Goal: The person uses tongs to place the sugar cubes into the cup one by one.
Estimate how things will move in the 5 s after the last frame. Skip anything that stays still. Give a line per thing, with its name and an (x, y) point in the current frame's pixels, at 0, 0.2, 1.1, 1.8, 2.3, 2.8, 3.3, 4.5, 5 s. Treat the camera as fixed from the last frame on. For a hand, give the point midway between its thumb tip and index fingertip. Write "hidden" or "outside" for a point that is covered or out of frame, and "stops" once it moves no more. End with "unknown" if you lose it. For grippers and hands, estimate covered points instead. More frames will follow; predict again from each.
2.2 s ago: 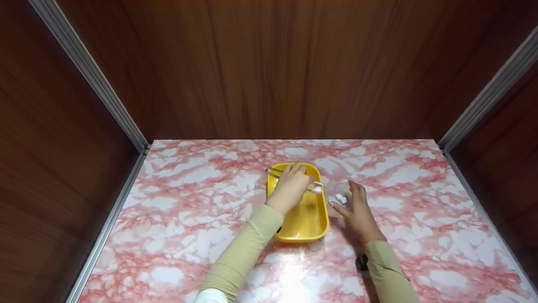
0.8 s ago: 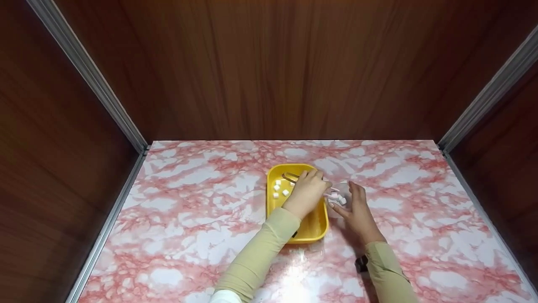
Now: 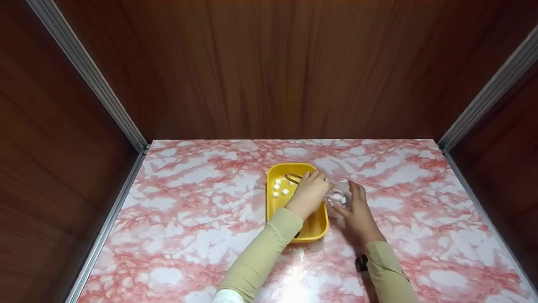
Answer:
metal tongs: (314, 187) (314, 187) (312, 185) (304, 180) (294, 176) (285, 173) (278, 172) stops
left hand: (333, 187) (333, 186) (331, 185) (320, 180) (313, 176) (303, 174) (294, 174) stops

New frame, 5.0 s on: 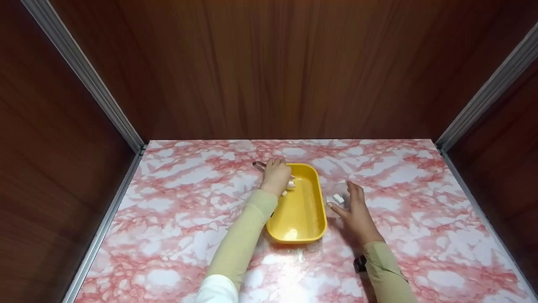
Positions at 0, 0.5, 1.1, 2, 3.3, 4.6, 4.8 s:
metal tongs: (274, 173) (275, 173) (275, 174) (275, 174) (278, 171) (298, 170) (304, 172)
white sugar cube: (291, 183) (291, 183) (291, 184) (291, 186) (297, 179) (323, 177) (328, 179)
left hand: (291, 172) (294, 175) (294, 178) (293, 181) (294, 171) (317, 170) (322, 172)

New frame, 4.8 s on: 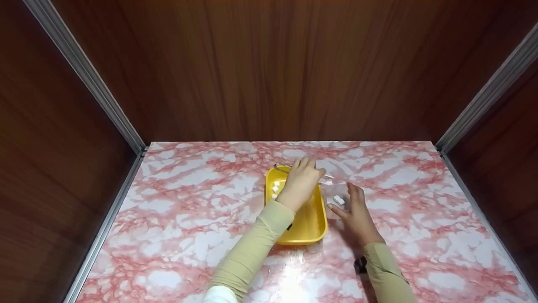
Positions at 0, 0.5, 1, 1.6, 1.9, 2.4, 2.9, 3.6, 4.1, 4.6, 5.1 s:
metal tongs: (304, 173) (310, 179) (313, 184) (313, 187) (314, 187) (314, 187) (311, 184) (299, 180) (288, 177) (274, 176) (265, 179)
white sugar cube: (329, 180) (334, 186) (337, 194) (337, 198) (338, 198) hidden hidden hidden hidden hidden hidden
left hand: (323, 173) (330, 178) (331, 184) (331, 188) (332, 189) (330, 188) (328, 184) (318, 179) (307, 178) (293, 179) (283, 179)

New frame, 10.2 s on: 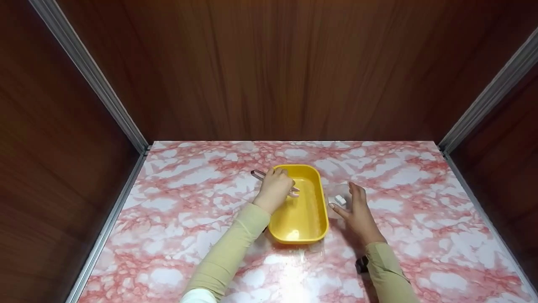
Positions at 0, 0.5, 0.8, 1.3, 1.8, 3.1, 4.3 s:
metal tongs: (275, 183) (278, 180) (281, 179) (291, 177) (303, 178) (316, 184) (316, 186)
white sugar cube: (294, 193) (298, 190) (303, 188) (314, 186) (326, 185) (339, 195) (340, 199)
left hand: (293, 185) (298, 183) (299, 181) (308, 180) (320, 180) (336, 184) (334, 189)

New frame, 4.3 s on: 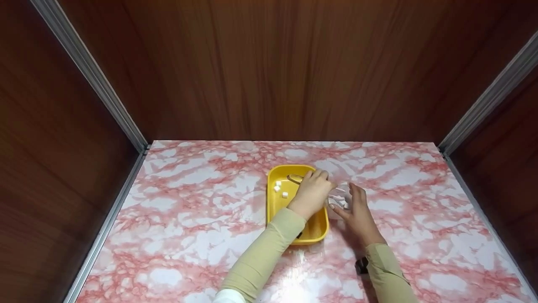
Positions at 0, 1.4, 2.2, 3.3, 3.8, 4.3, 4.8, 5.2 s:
metal tongs: (316, 187) (289, 175) (268, 178) (267, 183) stops
left hand: (334, 189) (308, 176) (288, 180) (284, 184) stops

